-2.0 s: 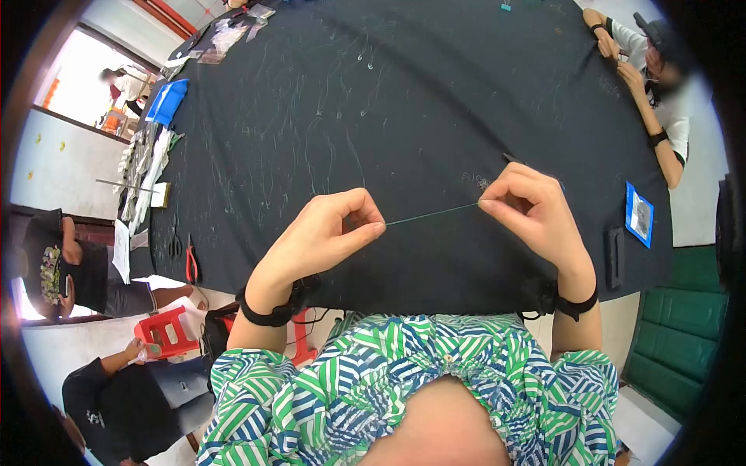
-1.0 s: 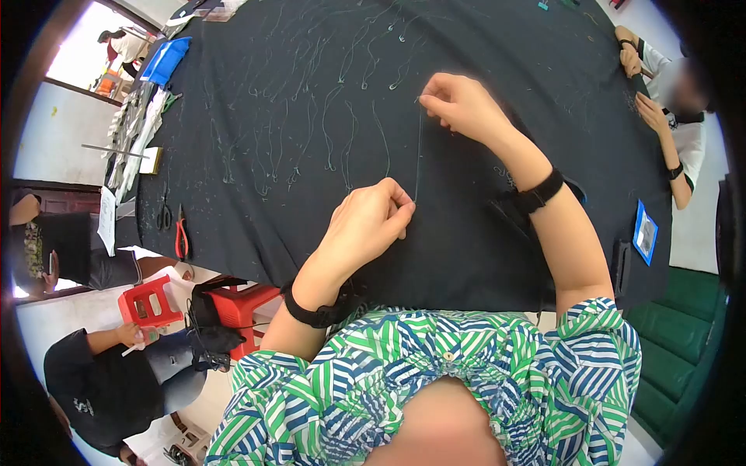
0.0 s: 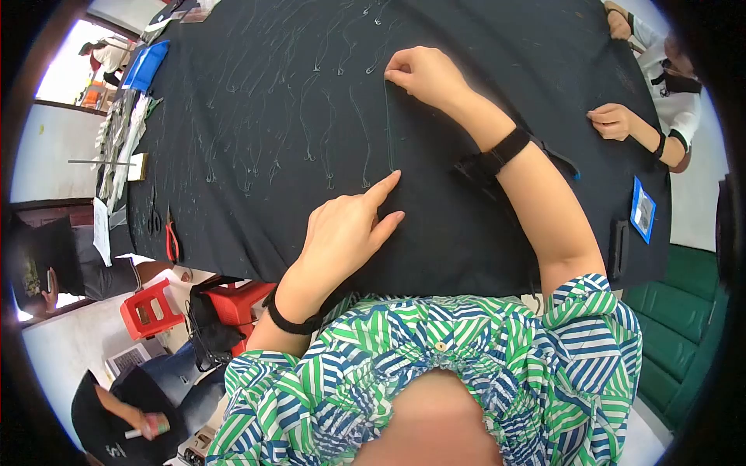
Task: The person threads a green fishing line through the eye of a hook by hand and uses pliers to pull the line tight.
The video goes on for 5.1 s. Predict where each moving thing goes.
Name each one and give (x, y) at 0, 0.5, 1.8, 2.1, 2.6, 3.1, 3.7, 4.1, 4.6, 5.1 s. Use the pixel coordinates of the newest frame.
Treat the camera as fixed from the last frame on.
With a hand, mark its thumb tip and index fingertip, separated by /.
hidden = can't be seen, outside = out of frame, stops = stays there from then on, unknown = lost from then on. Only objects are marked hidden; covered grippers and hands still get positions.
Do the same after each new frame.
green fishing line: hidden hidden hidden hidden (535, 124) (472, 189) (446, 234) (445, 235) (421, 203) (445, 230)
left hand: (394, 219)/(394, 174) (356, 178)/(352, 140) (438, 261)/(449, 229) (437, 259)/(450, 227) (465, 194)/(469, 168) (456, 197)/(461, 185) (321, 134)/(329, 118) (456, 182)/(450, 149) (396, 202)/(399, 182) (468, 191)/(469, 173)
right hand: (390, 74)/(390, 73) (471, 110)/(469, 101) (586, 123)/(587, 118) (585, 128)/(588, 129) (486, 184)/(485, 181) (475, 192)/(473, 191) (472, 222)/(469, 213) (481, 185)/(483, 177) (496, 183)/(498, 176) (495, 186)/(496, 179)

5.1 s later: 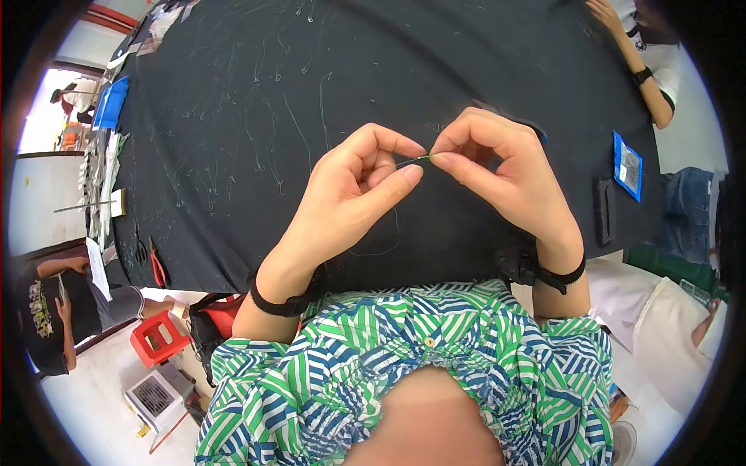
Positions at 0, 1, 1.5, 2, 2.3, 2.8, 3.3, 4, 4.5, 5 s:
small metal fishing hook: hidden hidden hidden hidden hidden (404, 127) (404, 126) (407, 131) (413, 138) (414, 140)
left hand: (414, 172)/(414, 153) (389, 132)/(397, 138) (388, 131)/(394, 137) (390, 130)/(396, 136) (389, 129)/(395, 136) (393, 128)/(393, 136) (392, 128)/(395, 135) (398, 133)/(400, 140) (399, 136)/(407, 144) (398, 138)/(405, 148)
right hand: (445, 162)/(446, 153) (451, 121)/(451, 114) (439, 121)/(442, 117) (443, 122)/(446, 117) (438, 123)/(442, 116) (419, 133)/(424, 125) (419, 130)/(425, 122) (424, 131)/(428, 124) (426, 142)/(432, 133) (427, 141)/(431, 134)

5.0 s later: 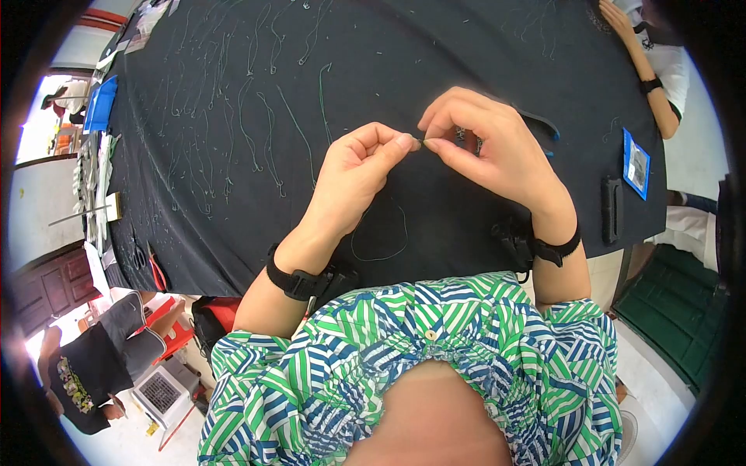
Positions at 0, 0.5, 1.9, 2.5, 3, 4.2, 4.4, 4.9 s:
green fishing line: (406, 228) (407, 227) (407, 226) (407, 228) (407, 229) (444, 113) (427, 145) (428, 140)
small metal fishing hook: (423, 141) (421, 144) (421, 146) (419, 148) (411, 134) (391, 106) (408, 121) (427, 132)
left hand: (406, 139)/(413, 148) (413, 145)/(414, 155) (412, 146)/(411, 153) (413, 148)/(409, 155) (402, 134)/(400, 143) (383, 107)/(382, 113) (403, 118)/(400, 124) (417, 132)/(411, 134)
right hand: (437, 143)/(442, 136) (438, 147)/(438, 140) (436, 149)/(437, 142) (437, 149)/(437, 143) (439, 129)/(427, 110) (569, 69)/(550, 54) (499, 89)/(490, 66) (459, 113)/(449, 110)

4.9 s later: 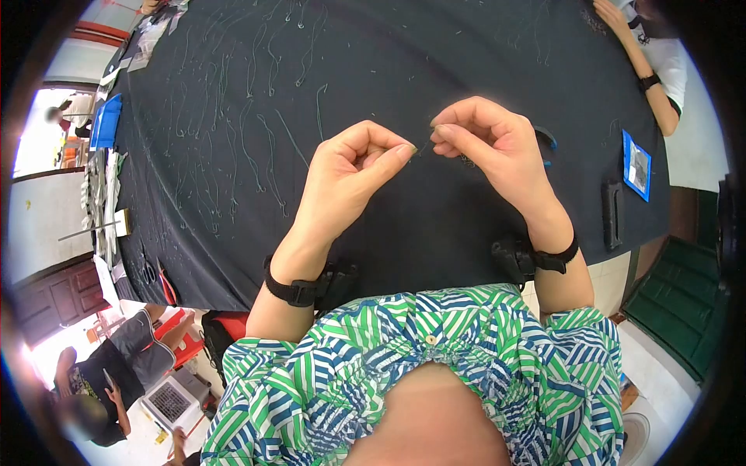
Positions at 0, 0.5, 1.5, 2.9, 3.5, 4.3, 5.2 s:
right hand: (446, 129)/(437, 127) (438, 139)/(438, 133) (445, 148)/(447, 140) (440, 161)/(438, 143) (427, 168)/(429, 146) (430, 165)/(429, 146) (433, 161)/(431, 137)

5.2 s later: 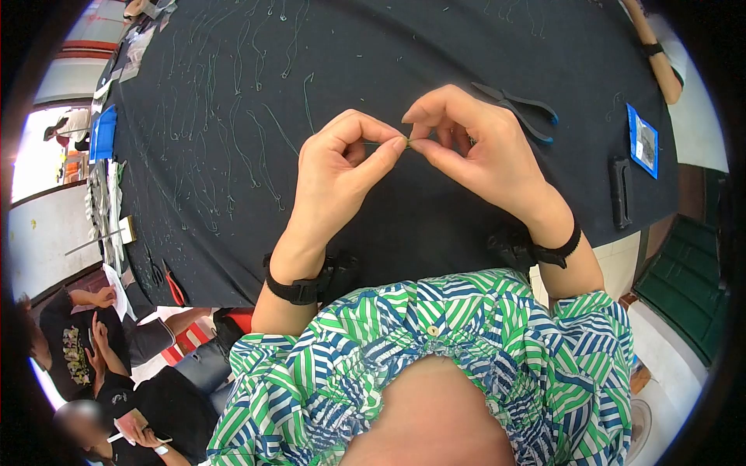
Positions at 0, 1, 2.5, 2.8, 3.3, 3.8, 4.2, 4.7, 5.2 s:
green fishing line: (408, 142) (409, 144) (405, 147) (406, 148) (402, 165) (375, 149) (381, 142) (392, 142) (389, 144)
small metal fishing hook: (407, 140) (403, 140) (404, 143) (403, 142) (398, 141) (377, 127) (382, 127) (392, 134) (391, 135)
left hand: (398, 146)/(393, 142) (398, 144)/(389, 146) (398, 149)/(389, 146) (396, 147)/(389, 145) (388, 138)/(386, 140) (366, 127)/(363, 126) (372, 130)/(367, 131) (383, 143)/(375, 137) (383, 139)/(379, 138)
right hand: (423, 145)/(418, 120) (421, 153)/(415, 133) (422, 147)/(425, 140) (423, 144)/(424, 137) (413, 131)/(407, 131) (385, 155)/(392, 153) (400, 151)/(402, 142) (412, 138)/(407, 133) (395, 129)/(400, 135)

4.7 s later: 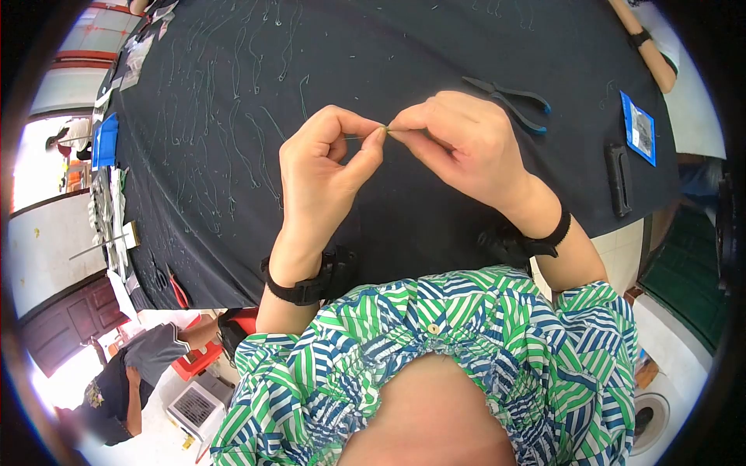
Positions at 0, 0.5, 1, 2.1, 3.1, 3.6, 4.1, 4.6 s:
green fishing line: (386, 135) (384, 138) (371, 161) (386, 166) (394, 152) (373, 163) (387, 158) (384, 147)
left hand: (377, 138)/(370, 132) (377, 133)/(373, 132) (365, 126)/(359, 124) (375, 137)/(371, 135) (381, 138)/(376, 136) (364, 132)/(363, 126) (378, 138)/(374, 134) (375, 137)/(374, 131)
right hand: (405, 131)/(399, 125) (389, 123)/(394, 130) (389, 146)/(394, 136) (387, 129)/(395, 134) (400, 120)/(398, 117) (389, 155)/(396, 151) (392, 119)/(391, 122) (395, 136)/(398, 129)

